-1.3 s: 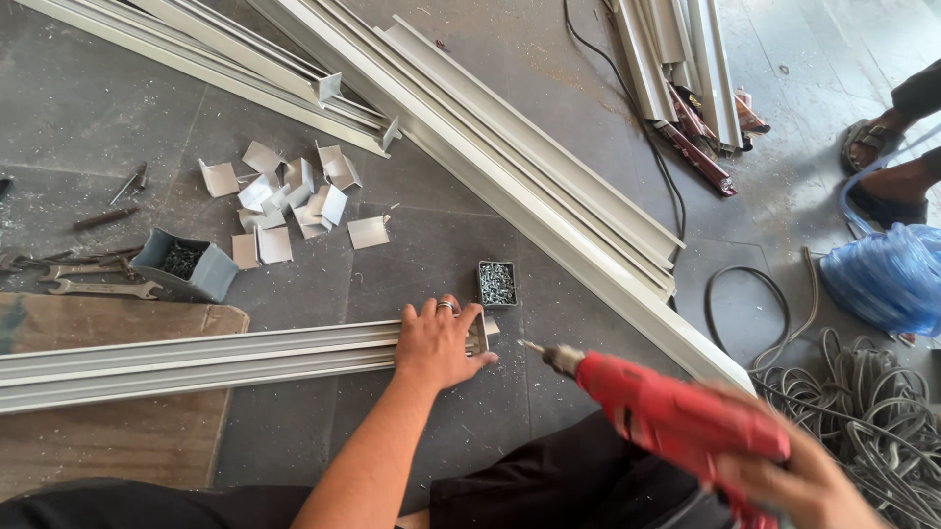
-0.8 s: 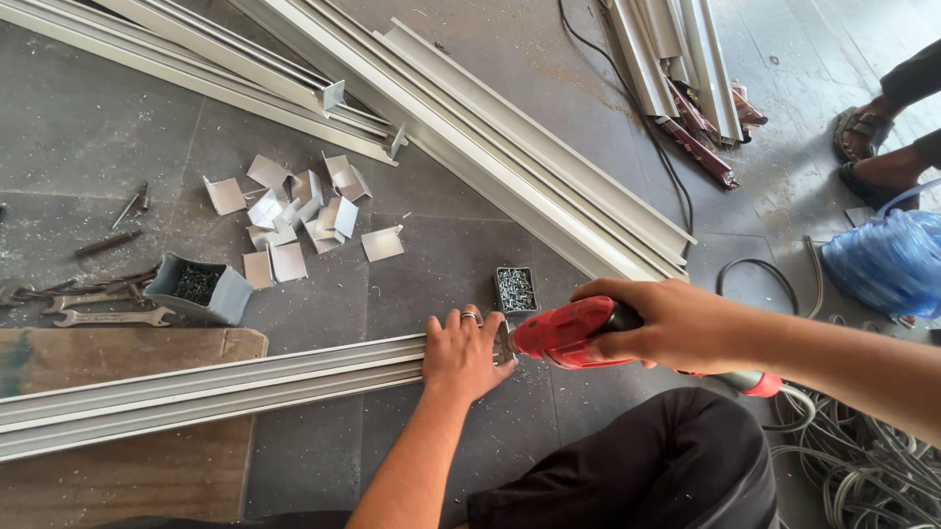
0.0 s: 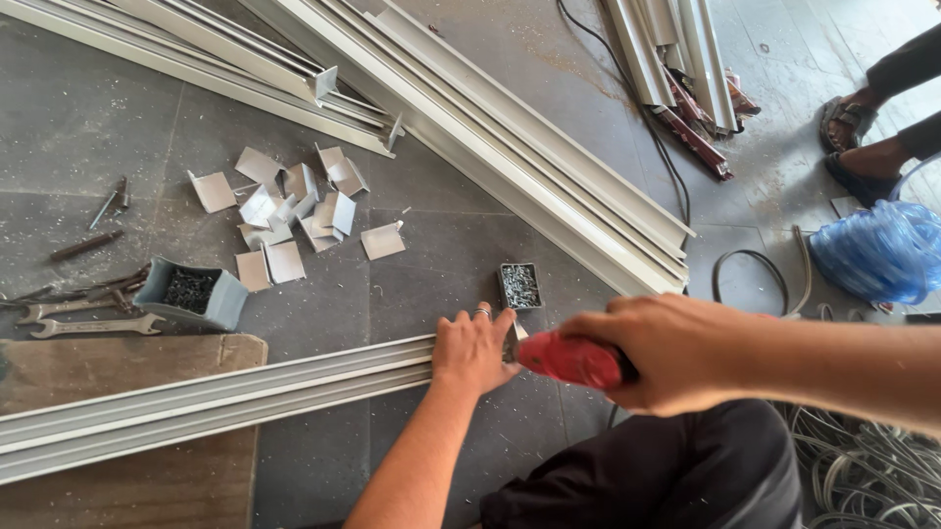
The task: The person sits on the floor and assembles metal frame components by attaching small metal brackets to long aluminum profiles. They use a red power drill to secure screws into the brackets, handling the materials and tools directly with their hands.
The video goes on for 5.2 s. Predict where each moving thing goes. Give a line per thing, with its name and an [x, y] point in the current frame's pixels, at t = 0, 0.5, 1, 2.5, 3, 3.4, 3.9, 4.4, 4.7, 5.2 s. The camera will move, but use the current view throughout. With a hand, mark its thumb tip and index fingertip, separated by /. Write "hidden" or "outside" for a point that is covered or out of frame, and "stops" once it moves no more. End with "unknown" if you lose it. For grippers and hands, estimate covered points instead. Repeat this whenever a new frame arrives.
red power drill: [585, 360] [587, 356] [579, 343] [770, 480] [744, 453] [723, 432] [697, 404] [723, 416] [727, 417] [723, 424]
small metal screw: hidden hidden hidden hidden hidden hidden hidden [553, 312] [550, 315] [583, 346]
left hand: [518, 372]/[505, 310] [518, 370]/[502, 309] [522, 368]/[505, 312] [493, 392]/[488, 325] [523, 275]/[524, 268] [524, 275]/[521, 270] [505, 264]/[509, 249] [543, 299]/[547, 303] [540, 309]/[545, 314] [574, 343]/[575, 341]
right hand: [611, 397]/[557, 332] [632, 400]/[559, 346] [611, 365]/[541, 335] [755, 472]/[754, 426] unknown

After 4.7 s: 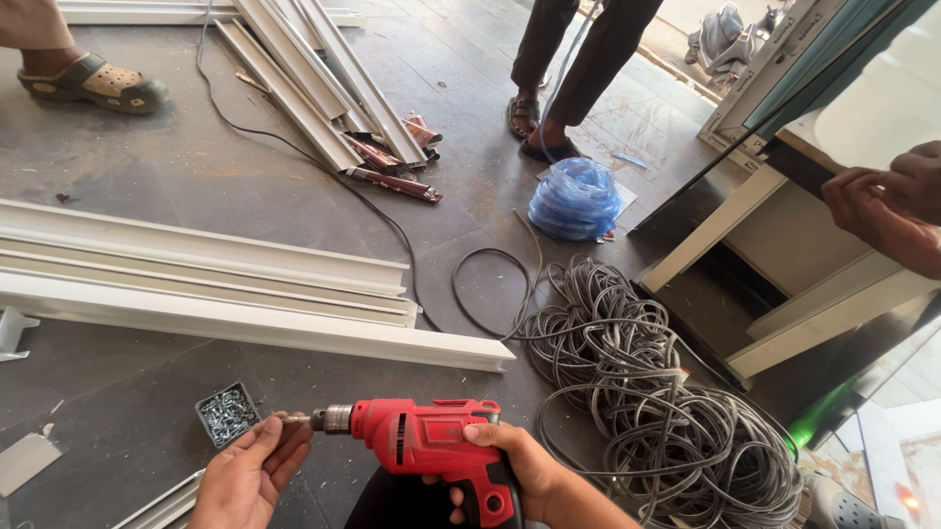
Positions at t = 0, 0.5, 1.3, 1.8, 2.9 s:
red power drill: [428, 439] [443, 441] [276, 385] [200, 402] [198, 410]
small metal screw: [290, 419] [288, 449] hidden hidden hidden
left hand: [268, 422]/[287, 420] [267, 457]/[286, 446] [214, 515]/[234, 422] [223, 507]/[234, 417] [247, 496]/[252, 408]
right hand: [470, 428]/[430, 447] [480, 440]/[457, 436] [278, 406]/[264, 368] [183, 442]/[185, 392] [223, 410]/[164, 425]

